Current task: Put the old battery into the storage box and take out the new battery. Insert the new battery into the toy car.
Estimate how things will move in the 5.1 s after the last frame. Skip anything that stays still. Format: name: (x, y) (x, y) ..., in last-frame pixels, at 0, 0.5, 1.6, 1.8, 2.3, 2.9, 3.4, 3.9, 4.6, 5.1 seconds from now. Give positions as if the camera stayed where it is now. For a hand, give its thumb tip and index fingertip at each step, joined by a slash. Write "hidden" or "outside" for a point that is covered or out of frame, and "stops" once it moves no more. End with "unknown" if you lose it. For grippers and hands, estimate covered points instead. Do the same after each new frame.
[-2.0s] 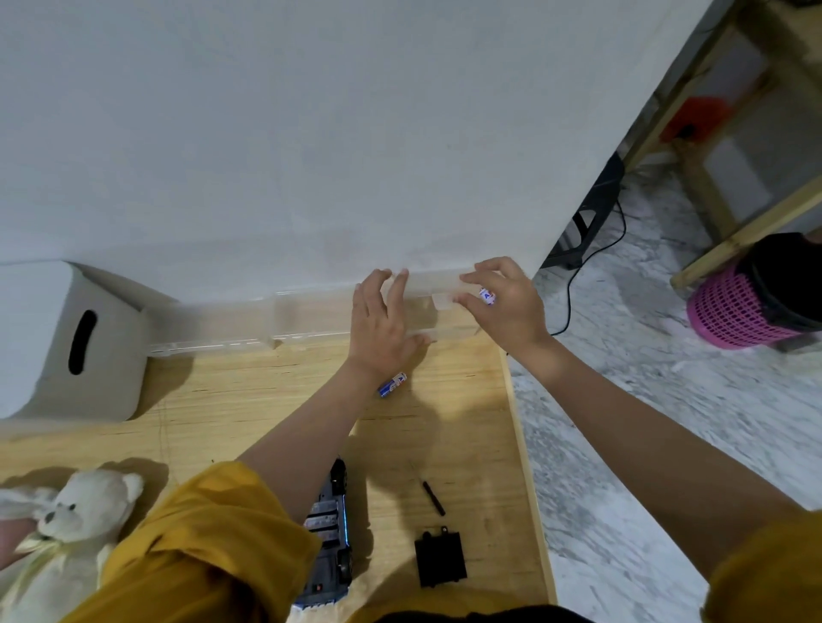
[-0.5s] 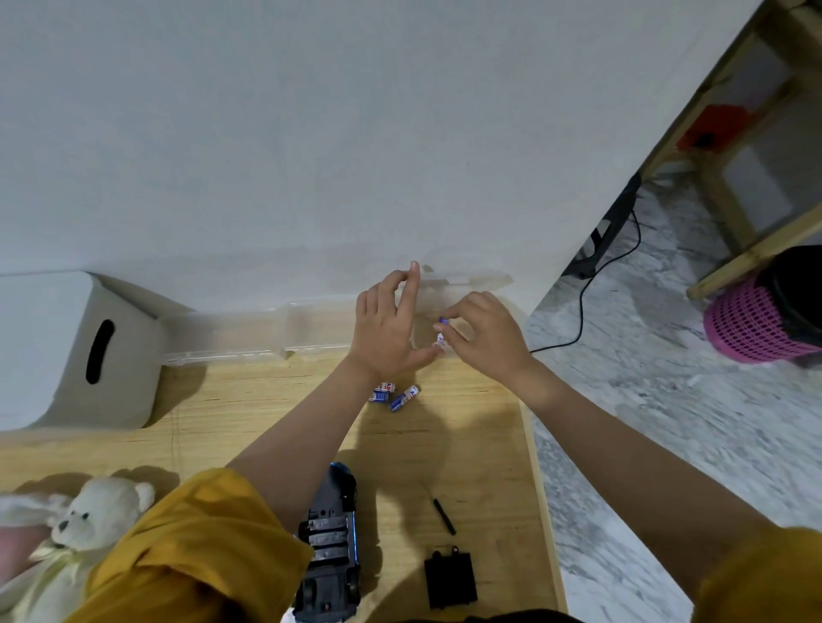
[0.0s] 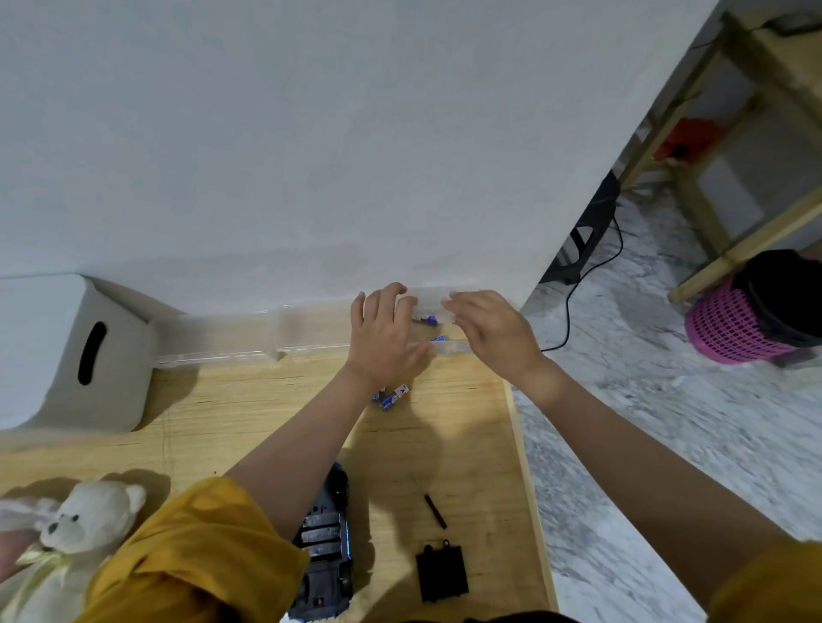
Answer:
black and blue toy car: (325, 545) (325, 545) (325, 545) (325, 545) (322, 533) (320, 526) (330, 498) (324, 481) (317, 468) (305, 471)
blue and white battery: (394, 397) (394, 397) (394, 397) (389, 404) (376, 422) (356, 449) (336, 471) (328, 463) (315, 451) (296, 458)
blue and white battery: (370, 384) (370, 384) (370, 384) (370, 384) (362, 399) (359, 427) (340, 445) (327, 439) (322, 423) (307, 422)
left hand: (438, 333)/(406, 303) (422, 343)/(416, 326) (363, 439)/(347, 389) (338, 509)/(306, 438) (338, 594)/(302, 483) (341, 589)/(299, 474) (352, 555)/(305, 452) (354, 530)/(297, 435) (347, 511)/(285, 428) (341, 516)/(279, 423)
right hand: (461, 315)/(447, 303) (443, 354)/(452, 333) (385, 411)/(382, 385) (362, 414)/(360, 372) (360, 410)/(372, 401) (345, 444)/(352, 437) (326, 468)/(328, 466) (317, 457)/(317, 435) (308, 448)/(314, 418) (294, 446)/(297, 420)

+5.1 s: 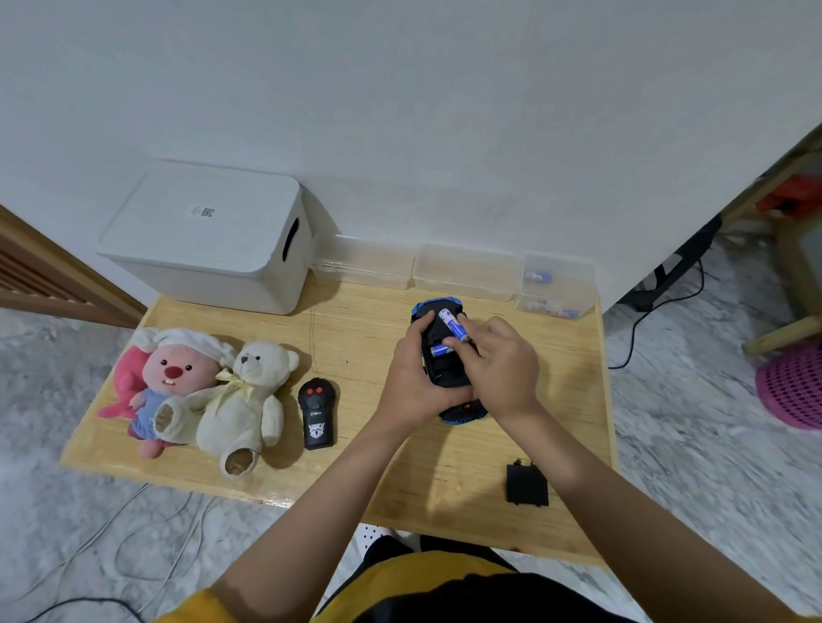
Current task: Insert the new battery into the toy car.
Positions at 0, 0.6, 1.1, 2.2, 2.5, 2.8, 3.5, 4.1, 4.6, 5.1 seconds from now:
black and blue toy car: (447, 361) (444, 359) (447, 355) (441, 359) (438, 358) (438, 373) (429, 370) (425, 366) (428, 361) (426, 349)
blue and white battery: (442, 349) (437, 349) (436, 344) (432, 342) (429, 341) (438, 356) (429, 353) (425, 350) (424, 345) (425, 334)
blue and white battery: (453, 325) (441, 322) (456, 344) (434, 354) (435, 353) (438, 368) (427, 365) (425, 361) (421, 357) (428, 346)
blue and white battery: hidden hidden hidden hidden hidden (486, 335) (452, 362) (451, 368) (435, 357) (433, 353)
left hand: (484, 392)/(437, 317) (476, 392)/(436, 316) (472, 388)/(434, 309) (448, 384)/(434, 319) (446, 383)/(430, 318) (448, 397)/(432, 333) (442, 393)/(421, 330) (438, 392)/(417, 329) (442, 389)/(417, 324) (450, 387)/(417, 318)
right hand: (450, 335)/(456, 316) (441, 334)/(443, 313) (456, 351)/(451, 338) (435, 356)/(422, 350) (430, 335)/(426, 340) (473, 309)/(477, 317) (436, 373)/(454, 358) (462, 370)/(447, 362) (438, 358)/(439, 343) (441, 349)/(445, 343)

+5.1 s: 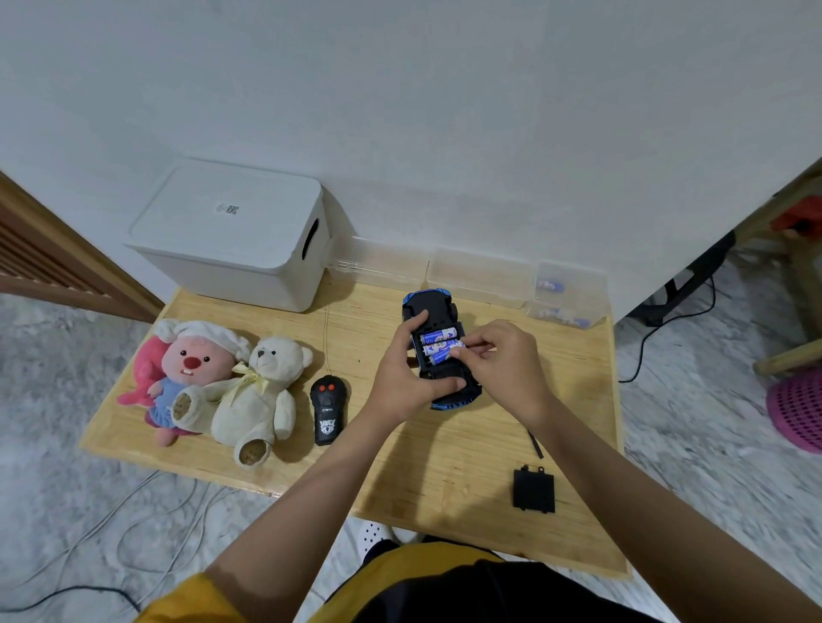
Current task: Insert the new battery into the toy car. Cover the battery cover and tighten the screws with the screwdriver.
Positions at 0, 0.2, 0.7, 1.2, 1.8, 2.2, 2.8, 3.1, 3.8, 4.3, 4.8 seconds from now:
black and blue toy car: (441, 349) (440, 345) (439, 374) (436, 435) (431, 445) (446, 452) (447, 439) (447, 434) (444, 419) (448, 410) (442, 411)
black battery cover: (533, 491) (533, 491) (533, 491) (533, 490) (507, 470) (447, 449) (451, 433) (450, 427) (448, 410) (448, 397) (445, 401)
blue and white battery: (439, 335) (439, 333) (438, 361) (437, 422) (432, 431) hidden hidden hidden hidden hidden hidden
blue and white battery: (442, 347) (440, 344) (439, 374) (436, 434) (431, 444) hidden hidden hidden hidden hidden hidden
blue and white battery: (446, 355) (443, 356) (439, 386) (436, 447) (431, 455) hidden hidden hidden hidden (446, 419) hidden
left hand: (461, 388)/(431, 319) (463, 386)/(431, 314) (454, 417)/(433, 340) (445, 481)/(435, 401) (438, 490)/(431, 407) (450, 494)/(442, 412) (447, 475)/(439, 398) (445, 466)/(440, 396) (445, 449)/(438, 380) stops
right hand: (454, 350)/(459, 345) (451, 353)/(460, 352) (452, 387)/(469, 385) (524, 492)/(556, 472) (519, 465)/(531, 454) (459, 441)/(473, 428) (463, 433)/(477, 417) (461, 421)/(474, 407) (458, 407)/(471, 392) (461, 392)/(471, 376) (459, 399)/(471, 388)

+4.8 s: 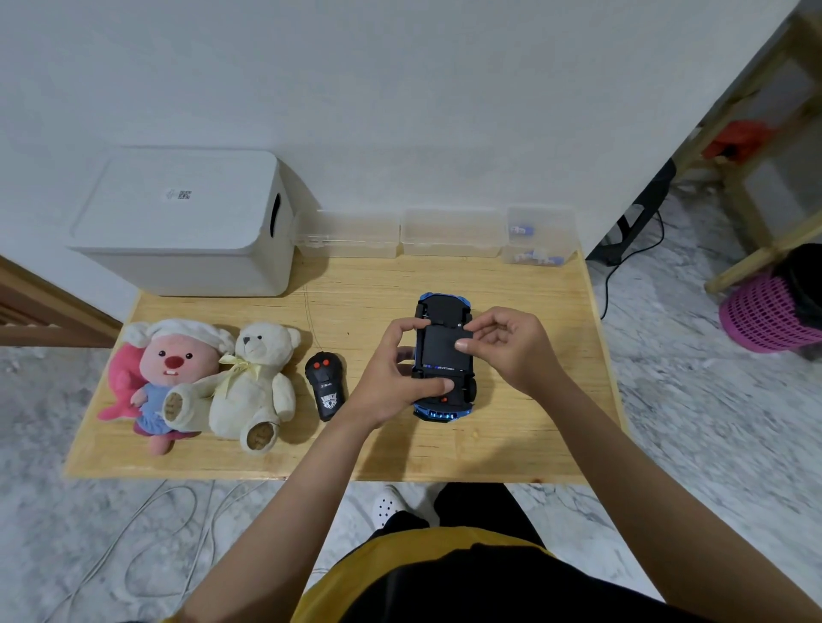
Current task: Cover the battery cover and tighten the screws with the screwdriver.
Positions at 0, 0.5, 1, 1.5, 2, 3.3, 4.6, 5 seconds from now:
black and blue toy car: (444, 357) (446, 359) (443, 362) (440, 358) (437, 353) (433, 363) (427, 364) (426, 363)
black battery cover: (446, 347) (447, 347) (443, 356) (440, 353) (438, 350) (434, 362) (427, 366) (425, 361)
left hand: (452, 387)/(431, 327) (453, 386)/(433, 321) (451, 390)/(428, 334) (429, 352)/(428, 325) (424, 349)/(429, 314) (428, 354)/(429, 323) (411, 355)/(419, 348) (426, 374)/(420, 335)
right hand: (458, 344)/(468, 333) (462, 345)/(469, 331) (456, 348)/(462, 332) (450, 344)/(455, 326) (447, 343)/(454, 326) (449, 348)/(455, 339) (448, 346)/(453, 341) (445, 352)/(449, 348)

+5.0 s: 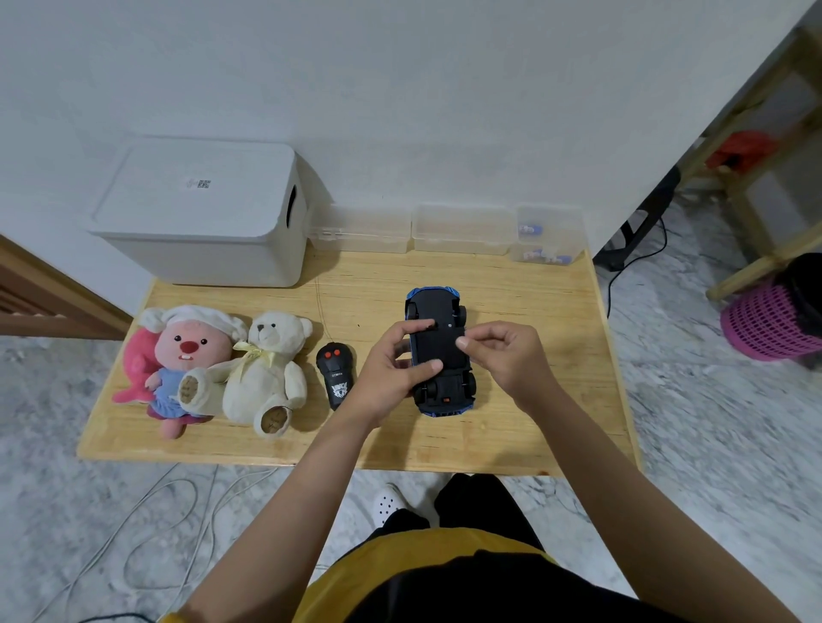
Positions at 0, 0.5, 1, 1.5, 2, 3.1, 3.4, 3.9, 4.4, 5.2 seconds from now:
black and blue toy car: (439, 352) (410, 359) (414, 369) (437, 366) (442, 360) (433, 400) (437, 403) (452, 393) (447, 386) (445, 387)
black battery cover: (439, 348) (490, 376) (494, 402) (485, 409) (485, 409) (495, 402) (491, 394) (458, 384) (457, 382) (449, 384)
blue and white battery: hidden (407, 347) (413, 356) (433, 354) (436, 350) (431, 388) (435, 390) hidden hidden hidden
blue and white battery: hidden (408, 359) (414, 367) (435, 366) (440, 361) (434, 399) (436, 402) hidden hidden hidden
blue and white battery: hidden (411, 370) (416, 379) (437, 377) (443, 373) (434, 410) (438, 413) (452, 405) hidden hidden
left hand: (439, 363)/(434, 325) (408, 374)/(404, 333) (413, 384)/(409, 344) (435, 382)/(431, 332) (440, 380)/(436, 331) (431, 415)/(431, 370) (436, 418)/(433, 370) (450, 414)/(443, 362) (444, 404)/(437, 350) (430, 378)/(438, 351)
right hand: (458, 341)/(462, 338) (506, 368)/(509, 372) (507, 392)/(509, 399) (448, 349)/(457, 345) (449, 345)/(462, 344) (493, 410)/(508, 388) (500, 391)/(510, 386) (469, 382)/(480, 370) (470, 373)/(476, 362) (459, 376)/(461, 359)

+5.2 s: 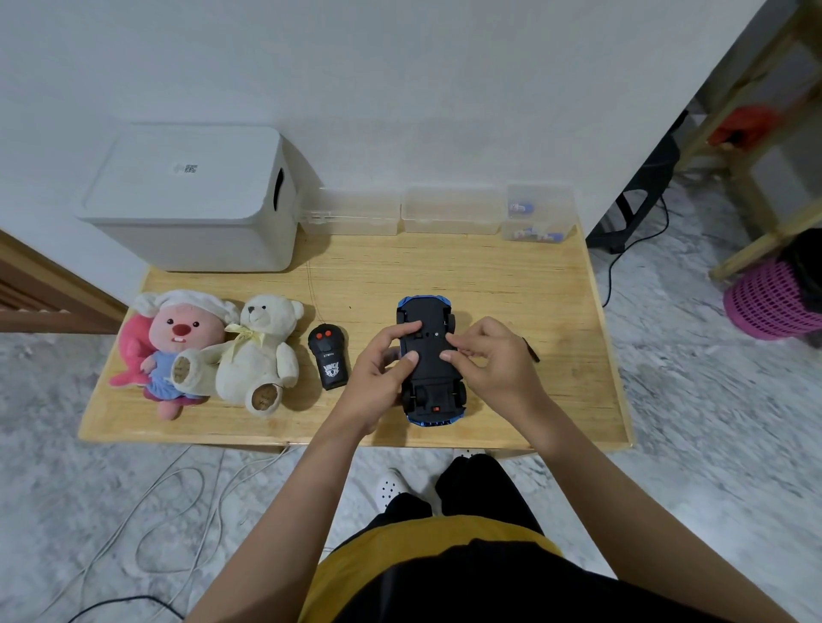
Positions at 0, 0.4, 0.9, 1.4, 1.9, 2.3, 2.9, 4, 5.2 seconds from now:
black and blue toy car: (430, 361) (432, 356) (426, 360) (436, 344) (444, 340) (442, 341) (439, 340) (434, 328) (444, 332)
black battery cover: (432, 356) (435, 351) (429, 353) (439, 336) (448, 331) (445, 334) (438, 330) (431, 319) (441, 324)
small black screwdriver: (532, 351) (532, 351) (531, 342) (491, 302) (485, 306) (479, 307) (458, 283) (445, 262) (447, 266)
left hand: (415, 353)/(423, 326) (419, 347)/(433, 319) (411, 352)/(426, 325) (421, 334)/(434, 304) (429, 332)/(439, 297) (426, 334)/(436, 298) (422, 332)/(431, 296) (415, 319)/(424, 284) (426, 321)/(435, 287)
right hand: (445, 350)/(446, 334) (462, 344)/(457, 336) (532, 343)/(530, 345) (492, 304)/(487, 303) (489, 304)/(484, 305) (484, 305)/(477, 304) (456, 285)/(453, 263) (449, 265)/(455, 254) (460, 267)/(460, 244)

